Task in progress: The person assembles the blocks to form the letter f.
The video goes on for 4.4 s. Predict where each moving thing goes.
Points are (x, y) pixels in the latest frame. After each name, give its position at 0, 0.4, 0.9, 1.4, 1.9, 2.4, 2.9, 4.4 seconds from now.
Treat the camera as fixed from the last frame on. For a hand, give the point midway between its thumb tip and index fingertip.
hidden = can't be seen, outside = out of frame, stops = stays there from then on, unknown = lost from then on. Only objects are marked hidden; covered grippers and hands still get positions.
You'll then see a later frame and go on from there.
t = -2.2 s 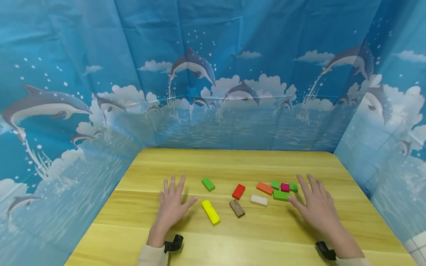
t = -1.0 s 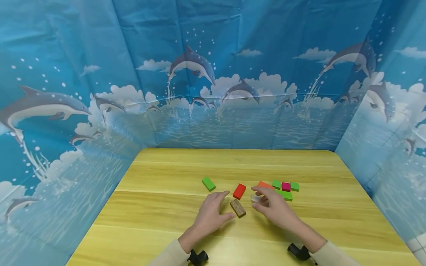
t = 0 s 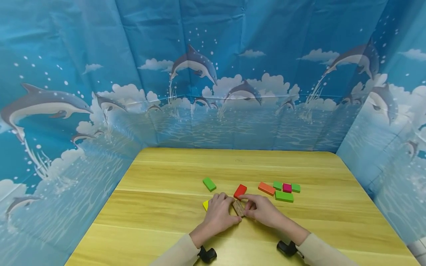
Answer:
dark brown wooden block: (239, 208) (241, 212) (246, 224) (245, 233) stops
long yellow block: (207, 206) (207, 206) (207, 206) (207, 206) (207, 206) (207, 206) (215, 211) (219, 209)
left hand: (245, 210) (248, 213) (253, 224) (251, 234) (246, 226) (234, 210) (223, 205) (226, 207)
right hand: (248, 205) (249, 210) (254, 223) (254, 233) stops

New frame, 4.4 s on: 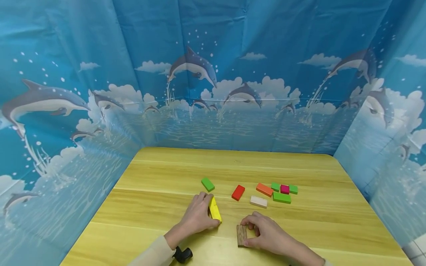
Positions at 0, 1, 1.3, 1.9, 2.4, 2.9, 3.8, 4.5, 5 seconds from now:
long yellow block: (215, 210) (235, 210) (238, 210) (240, 212) stops
left hand: (223, 208) (243, 208) (246, 208) (248, 210) (248, 210) (247, 215) unknown

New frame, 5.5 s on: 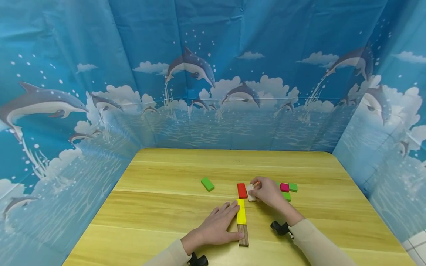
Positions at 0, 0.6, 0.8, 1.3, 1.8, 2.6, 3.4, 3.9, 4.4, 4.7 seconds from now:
pale cream block: (251, 193) (242, 190) (240, 191) stops
red block: (242, 191) (234, 190) (232, 191) stops
right hand: (256, 188) (248, 186) (246, 187) (244, 189) (246, 192) stops

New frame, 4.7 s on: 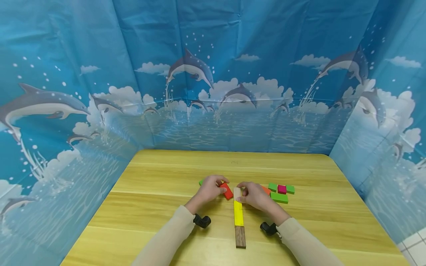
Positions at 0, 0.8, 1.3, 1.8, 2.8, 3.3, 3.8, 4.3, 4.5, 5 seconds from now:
green rectangular block: (201, 183) (201, 183) (201, 183) (201, 183) (206, 184) (206, 183) (207, 183) (207, 182) (209, 180) (218, 174)
left hand: (234, 186) (231, 188) (232, 189) (231, 188) (213, 184) (215, 183) (214, 182) (215, 179) (216, 177) (225, 172)

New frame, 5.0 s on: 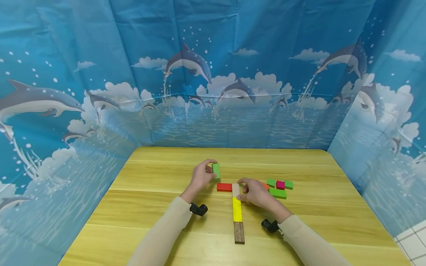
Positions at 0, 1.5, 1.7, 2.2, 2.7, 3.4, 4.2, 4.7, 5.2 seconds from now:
green rectangular block: (216, 171) (235, 178) stops
orange block: (266, 187) (266, 187) (266, 187) (266, 187) (266, 187) (260, 187) (260, 186) (259, 186) (255, 186)
left hand: (224, 168) (242, 175) (242, 175) (239, 180) (243, 199) (245, 208) unknown
right hand: (243, 190) (244, 191) (244, 191) (245, 190) (257, 185) (267, 187) (268, 187) (266, 187) (261, 187)

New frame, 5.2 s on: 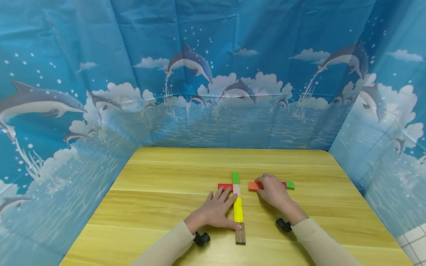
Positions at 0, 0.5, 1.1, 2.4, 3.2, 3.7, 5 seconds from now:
orange block: (256, 186) (251, 188) stops
right hand: (262, 187) (258, 188) (254, 188) (267, 184) (278, 190) stops

